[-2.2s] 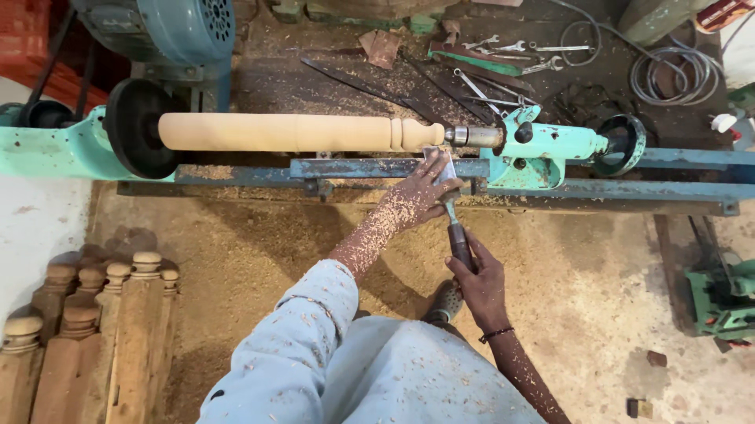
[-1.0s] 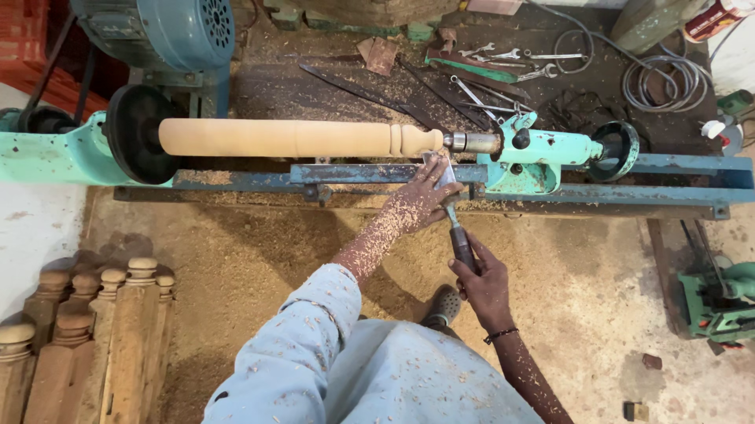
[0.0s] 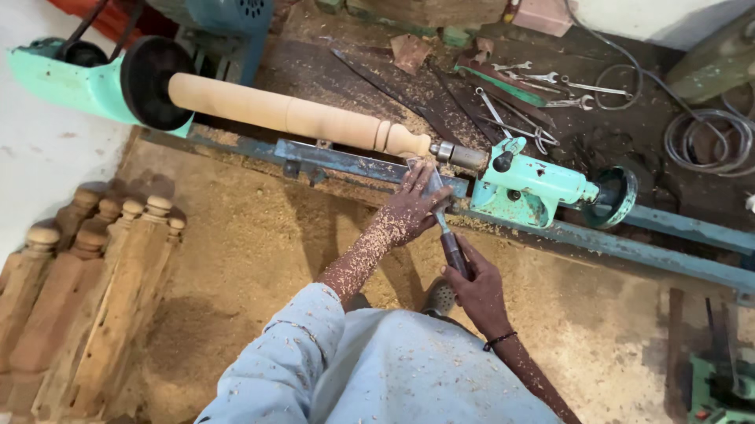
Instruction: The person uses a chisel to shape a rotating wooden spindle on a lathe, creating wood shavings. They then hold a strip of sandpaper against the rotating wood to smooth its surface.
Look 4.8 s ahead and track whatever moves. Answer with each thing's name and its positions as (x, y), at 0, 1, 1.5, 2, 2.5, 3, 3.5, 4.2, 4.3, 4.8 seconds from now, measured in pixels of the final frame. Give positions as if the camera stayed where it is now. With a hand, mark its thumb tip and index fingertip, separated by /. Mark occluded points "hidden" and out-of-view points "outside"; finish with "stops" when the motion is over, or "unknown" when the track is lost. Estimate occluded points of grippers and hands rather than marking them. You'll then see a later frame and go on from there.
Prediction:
left hand: (440, 215)/(454, 185) (445, 212)/(433, 171) (444, 212)/(429, 170) (444, 209)/(429, 170) (443, 212)/(428, 170) (445, 207)/(429, 170) (446, 210)/(433, 171) (439, 212)/(432, 175) stops
right hand: (444, 271)/(458, 236) (465, 268)/(471, 230) (472, 265)/(476, 227) (476, 262)/(477, 225) (478, 263)/(478, 225) (478, 264)/(478, 227) (468, 269)/(474, 232) (444, 273)/(459, 238) (442, 275)/(458, 239) (431, 280)/(451, 248)

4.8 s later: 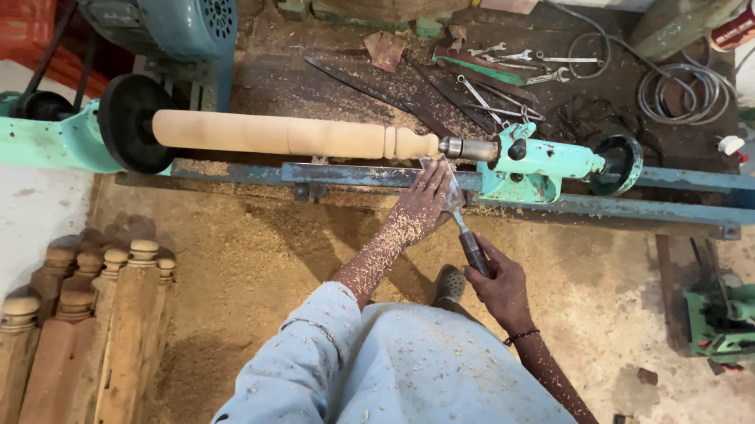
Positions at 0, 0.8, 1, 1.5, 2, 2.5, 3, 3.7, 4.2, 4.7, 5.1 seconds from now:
left hand: (451, 213)/(446, 171) (447, 217)/(449, 175) (448, 218)/(448, 177) (446, 219)/(450, 178) (446, 218)/(451, 179) (446, 216)/(450, 176) (443, 216)/(443, 173) (449, 209)/(440, 170) (448, 209)/(436, 169) (442, 209)/(429, 169) (451, 222)/(435, 173)
right hand: (466, 271)/(477, 236) (450, 275)/(468, 241) (446, 275)/(466, 243) (444, 277)/(465, 245) (445, 274)/(466, 245) (450, 274)/(470, 243) (460, 271)/(474, 238) (475, 266)/(482, 230) (484, 262)/(486, 226) (486, 257)/(486, 221) (481, 267)/(483, 247)

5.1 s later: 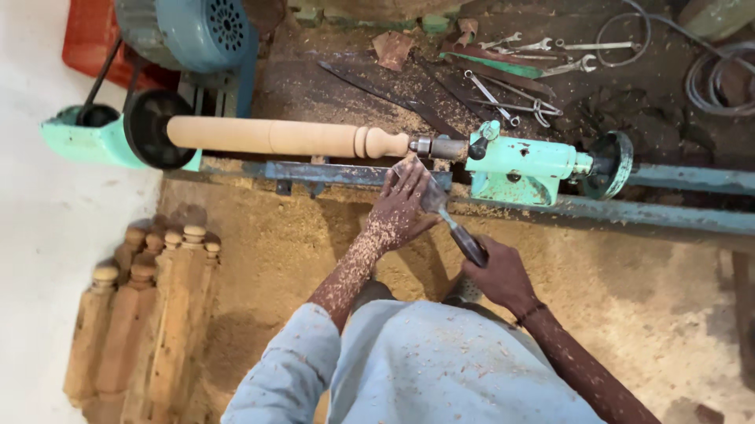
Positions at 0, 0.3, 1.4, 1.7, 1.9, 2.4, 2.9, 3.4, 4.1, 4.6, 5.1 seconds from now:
wide flat chisel with dark handle: (445, 217) (446, 258) (450, 274) (444, 265) (436, 256) (414, 253) (397, 256) (334, 232) (315, 236) stops
left hand: (438, 218)/(422, 168) (392, 166)/(386, 135) (379, 155)/(383, 143) (355, 164)/(367, 132) (339, 167)/(339, 132) (342, 157)/(339, 131) (341, 126)/(336, 124) (310, 234)/(331, 206) (321, 239)/(338, 216) stops
right hand: (465, 264)/(471, 243) (456, 313)/(469, 289) (419, 321)/(448, 314) (421, 312)/(448, 301) (416, 305)/(441, 292) (395, 303)/(422, 290) (378, 307)/(403, 293) (331, 291)/(350, 256) (295, 277)/(319, 253) (296, 278)/(324, 257) (297, 277)/(323, 258)

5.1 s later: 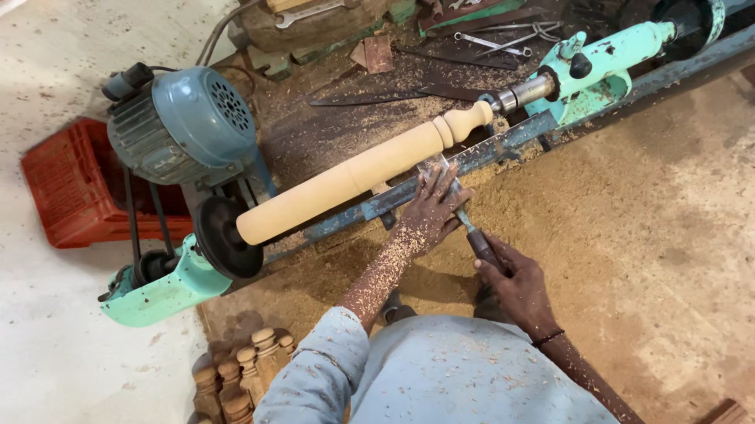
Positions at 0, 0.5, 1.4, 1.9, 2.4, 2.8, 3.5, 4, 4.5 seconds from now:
wide flat chisel with dark handle: (462, 217) (464, 218) (460, 218) (455, 218) (449, 221) (497, 212) (624, 97) outside (508, 12)
left hand: (460, 221)/(471, 189) (460, 219)/(471, 189) (455, 217)/(464, 188) (451, 215)/(460, 188) (445, 219)/(454, 191) (452, 191)/(449, 157) (504, 114)/(492, 125) (492, 111)/(475, 110) (474, 112)/(468, 109)
right hand: (478, 263)/(486, 235) (480, 266)/(488, 235) (474, 266)/(481, 235) (471, 265)/(478, 236) (465, 266)/(471, 238) (519, 262)/(521, 238) (651, 158)/(645, 140) outside (512, 17)/(514, 14)

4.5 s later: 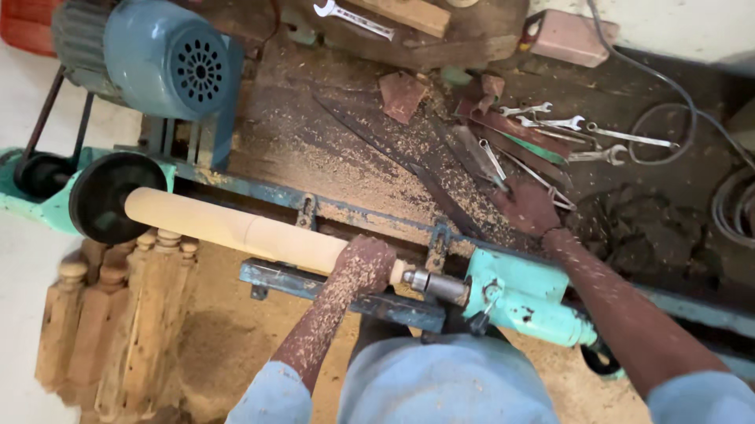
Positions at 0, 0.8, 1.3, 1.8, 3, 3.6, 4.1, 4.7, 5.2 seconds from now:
wide flat chisel with dark handle: (501, 183) (471, 192) stops
maroon sandpaper strip with green backing: (519, 139) (507, 139) (563, 122) (712, 263) outside outside outside outside (636, 299)
left hand: (380, 278)/(380, 268) (370, 295)/(379, 266) (510, 247)/(490, 216) (735, 300)/(716, 287) outside outside outside outside (682, 354)/(627, 322)
right hand: (498, 193)/(506, 186) (529, 167)/(535, 146) (610, 198)/(602, 183) outside unknown

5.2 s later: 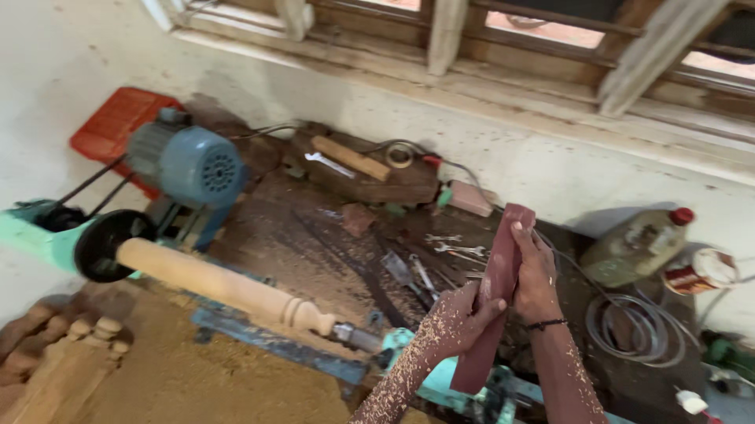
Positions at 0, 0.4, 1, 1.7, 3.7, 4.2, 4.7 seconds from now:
maroon sandpaper strip with green backing: (494, 297) (482, 298) (420, 336) (410, 355) hidden hidden (437, 367)
pale turned wooden spindle: (224, 287) (224, 287) (245, 258) (243, 271) (263, 286) (263, 274) (251, 268)
left hand: (504, 304)/(483, 301) (395, 293)/(388, 299) (310, 298)/(318, 271) (294, 307)/(308, 292) (277, 310)/(307, 286) (299, 311)/(320, 286) (329, 322)/(338, 306)
right hand: (519, 227)/(511, 221) (485, 232)/(486, 222) (425, 275)/(425, 273) (443, 313)/(440, 319) unknown

